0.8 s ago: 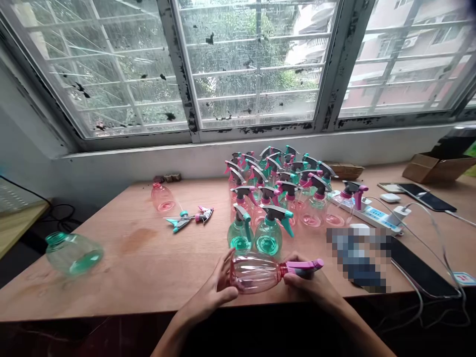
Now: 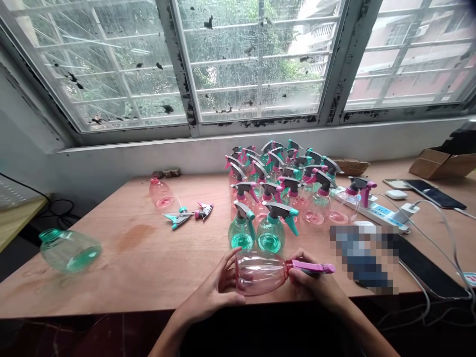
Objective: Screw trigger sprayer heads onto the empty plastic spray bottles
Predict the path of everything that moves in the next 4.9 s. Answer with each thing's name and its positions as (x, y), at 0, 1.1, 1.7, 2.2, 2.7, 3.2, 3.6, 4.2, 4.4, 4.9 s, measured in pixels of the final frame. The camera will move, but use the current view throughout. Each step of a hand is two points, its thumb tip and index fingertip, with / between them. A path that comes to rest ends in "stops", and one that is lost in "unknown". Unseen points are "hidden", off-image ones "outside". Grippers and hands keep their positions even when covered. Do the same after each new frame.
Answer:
left hand: (245, 302)/(243, 249) (244, 309)/(244, 249) (244, 315)/(243, 250) (244, 301)/(240, 248) (244, 314)/(242, 247) (243, 313)/(239, 248) (242, 301)/(242, 249) (243, 310)/(242, 248) stops

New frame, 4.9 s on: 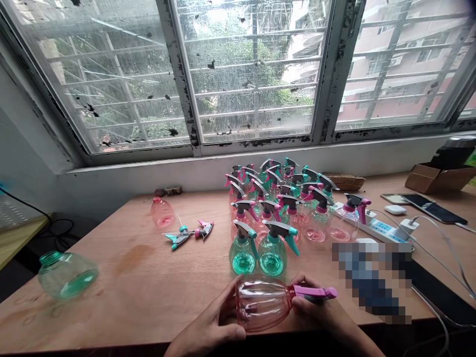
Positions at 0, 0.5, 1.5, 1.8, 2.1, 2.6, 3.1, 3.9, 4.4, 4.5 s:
left hand: (243, 339)/(249, 276) (244, 340)/(246, 271) (241, 349)/(239, 267) (244, 348)/(247, 274) (242, 353)/(242, 268) (244, 347)/(243, 269) (242, 352)/(245, 275) (245, 356)/(242, 271) (244, 348)/(241, 269) (242, 347)/(244, 271)

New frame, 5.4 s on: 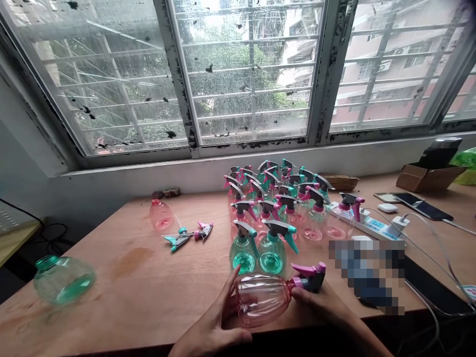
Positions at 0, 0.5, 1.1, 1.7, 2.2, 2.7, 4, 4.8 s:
left hand: (246, 340)/(241, 268) (244, 345)/(242, 271) (248, 342)/(245, 273) (250, 339)/(251, 272) (246, 340)/(250, 274) (247, 344)/(249, 273) (247, 338)/(246, 269) (247, 326)/(242, 265)
right hand: (292, 288)/(294, 288) (293, 289)/(294, 290) (290, 289)/(294, 292) (292, 291)/(300, 311) (291, 294)/(299, 305) (291, 290)/(298, 310) (296, 287)/(303, 305) (292, 289)/(301, 311)

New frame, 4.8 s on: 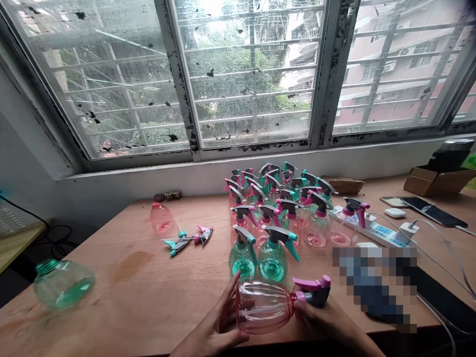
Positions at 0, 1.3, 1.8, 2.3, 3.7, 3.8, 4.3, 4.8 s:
left hand: (245, 338)/(242, 272) (244, 347)/(244, 274) (245, 342)/(239, 269) (244, 351)/(241, 273) (244, 347)/(240, 271) (241, 349)/(243, 276) (245, 356)/(245, 276) (244, 355)/(245, 277)
right hand: (293, 300)/(303, 323) (291, 298)/(297, 309) (289, 303)/(296, 301) (288, 306)/(296, 303) (292, 305)/(297, 319) (290, 308)/(299, 325) (289, 310)/(299, 324) (288, 311)/(297, 323)

